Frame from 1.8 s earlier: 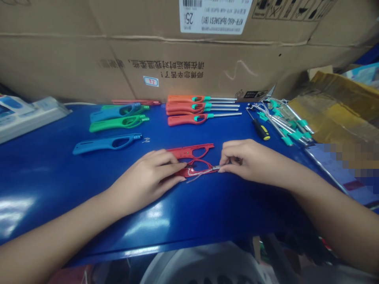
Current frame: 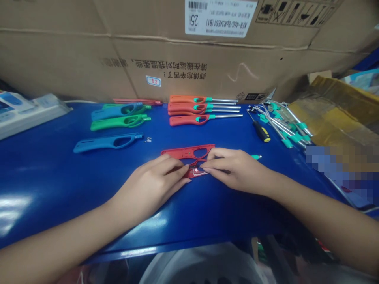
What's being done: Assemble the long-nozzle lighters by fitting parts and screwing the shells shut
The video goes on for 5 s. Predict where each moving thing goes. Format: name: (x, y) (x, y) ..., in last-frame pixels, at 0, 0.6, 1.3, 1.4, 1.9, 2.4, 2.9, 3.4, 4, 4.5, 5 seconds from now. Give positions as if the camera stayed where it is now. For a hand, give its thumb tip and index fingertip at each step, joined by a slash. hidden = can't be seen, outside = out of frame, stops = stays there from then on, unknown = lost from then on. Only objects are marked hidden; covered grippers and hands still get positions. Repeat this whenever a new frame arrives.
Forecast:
left hand: (189, 180)/(190, 173) (187, 178)/(193, 171) (189, 180)/(199, 176) (188, 180)/(199, 176) (188, 180)/(199, 176) (187, 181)/(199, 175) (187, 181)/(201, 175) (188, 180)/(202, 177) (187, 180)/(204, 175) (187, 182)/(206, 177) (186, 181)/(203, 179)
right hand: (208, 170)/(202, 173) (209, 176)/(202, 174) (209, 176)/(206, 174) (208, 174)/(206, 176) (209, 171)/(207, 170) (208, 169)/(208, 172) (210, 170)/(207, 172) (209, 173)/(206, 177) (210, 173)/(207, 177) (210, 174)/(204, 178) (210, 176)/(204, 181)

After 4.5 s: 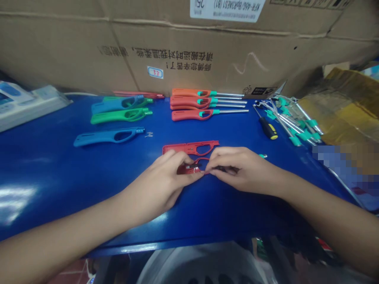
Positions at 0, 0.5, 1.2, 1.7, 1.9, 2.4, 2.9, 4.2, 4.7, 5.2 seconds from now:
red lighter shell half with wires: (192, 168) (191, 168) (199, 167) (198, 168) (197, 168) (198, 167) (198, 167) (200, 164) stops
metal nozzle tube with green tip: (262, 156) (263, 157) (263, 157) (261, 158) (262, 158) (261, 158) (261, 158) hidden (248, 165) (248, 165)
left hand: (189, 179)/(209, 175) (188, 177)/(206, 176) (191, 177)/(202, 173) (191, 177)/(201, 174) (190, 177)/(201, 174) (189, 176)/(202, 173) (189, 176)/(202, 173) (188, 180)/(197, 171) (182, 175)/(198, 168) (183, 177)/(202, 170)
right hand: (213, 172)/(207, 175) (213, 173)/(207, 178) (213, 171)/(207, 174) (211, 172)/(202, 174) (211, 171)/(202, 174) (211, 171)/(203, 174) (211, 171)/(203, 175) (222, 174)/(213, 177) (264, 115)/(258, 113) (271, 117)/(274, 113)

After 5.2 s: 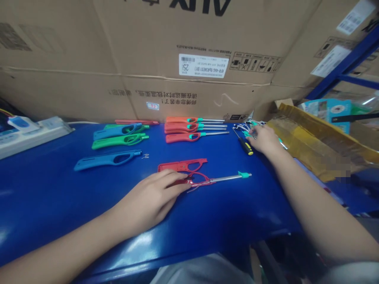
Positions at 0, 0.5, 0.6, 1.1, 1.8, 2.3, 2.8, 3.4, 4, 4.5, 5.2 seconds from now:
red lighter shell half with wires: (192, 181) (193, 181) (192, 181) (192, 182) (185, 188) (185, 188) (183, 189) (184, 189) (187, 190) (190, 188) (191, 188)
metal nozzle tube with green tip: (229, 177) (229, 177) (229, 177) (229, 177) (229, 177) (229, 177) (229, 177) (229, 177) (242, 172) (216, 180) hidden
green plastic trigger: hidden (254, 134) (254, 132) (212, 159) (197, 183) (196, 183) (195, 183) (195, 183) (194, 184) (199, 185) (198, 185)
left hand: (178, 193)/(194, 186) (178, 192)/(192, 185) (178, 191)/(191, 184) (182, 191)/(190, 183) (183, 192)/(189, 186) (184, 193)/(190, 184) (185, 192)/(190, 183) (185, 193)/(190, 184) (186, 194)/(193, 181) stops
right hand: (247, 137)/(249, 134) (248, 137)/(250, 137) (248, 134)/(249, 136) (216, 165)/(216, 160) (206, 184)/(208, 186) (204, 185)/(205, 186) (208, 183)/(208, 189) (206, 185)/(207, 188) (208, 190)/(205, 191) (211, 182)/(202, 183) (208, 189)/(206, 191)

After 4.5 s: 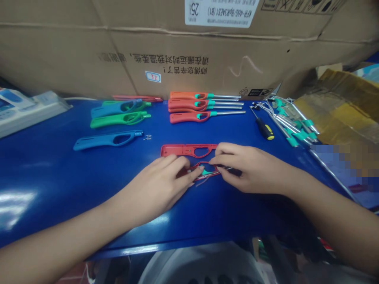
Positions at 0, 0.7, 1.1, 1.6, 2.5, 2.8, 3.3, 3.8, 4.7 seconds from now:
metal nozzle tube with green tip: (228, 168) hidden hidden hidden hidden hidden (272, 163) stops
left hand: (191, 183)/(203, 170) (190, 183)/(203, 171) (189, 183)/(204, 175) (188, 181)/(207, 177) (189, 181)/(203, 178) (190, 181)/(202, 178) (188, 183)/(196, 176) (180, 183)/(197, 177) (181, 183)/(198, 175)
right hand: (221, 170)/(210, 169) (217, 177)/(214, 179) (220, 174)/(218, 176) (217, 173)/(215, 176) (219, 177)/(217, 179) (219, 178)/(217, 179) (232, 141)/(222, 140) (295, 128)/(284, 125) unknown

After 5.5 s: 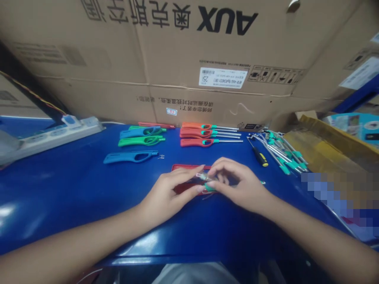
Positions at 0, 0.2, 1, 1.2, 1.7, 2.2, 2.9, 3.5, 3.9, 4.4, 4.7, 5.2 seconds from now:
small metal and white igniter: (202, 177) (198, 182) (193, 181) (193, 184) (193, 187) (195, 188) stops
left hand: (202, 189)/(207, 171) (204, 188)/(209, 177) (198, 182)/(200, 179) (198, 185)/(201, 183) (198, 188)/(202, 187) (199, 189)/(204, 188) (200, 191)/(203, 189) (200, 192)/(204, 190) (202, 193)/(205, 190) (202, 191)/(204, 188) stops
right hand: (208, 181)/(209, 178) (203, 190)/(205, 188) (210, 192)/(210, 194) (209, 188)/(211, 189) (209, 187)/(208, 189) (209, 188)/(208, 191) (210, 188)/(208, 191) (209, 188)/(207, 192) (209, 190)/(207, 192) (209, 186)/(209, 189) stops

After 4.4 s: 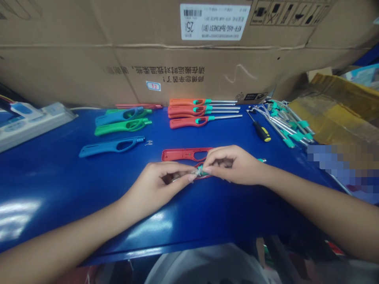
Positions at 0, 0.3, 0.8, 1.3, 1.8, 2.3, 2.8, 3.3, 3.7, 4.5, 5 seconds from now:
right hand: (204, 171)/(205, 174) (203, 170)/(205, 173) (202, 171)/(205, 174) (203, 170)/(206, 175) (203, 170)/(204, 172) (201, 169)/(201, 172) (203, 168)/(204, 169) (201, 168)/(204, 171) (200, 168)/(203, 171) (199, 167)/(201, 172) (204, 157)/(205, 162)

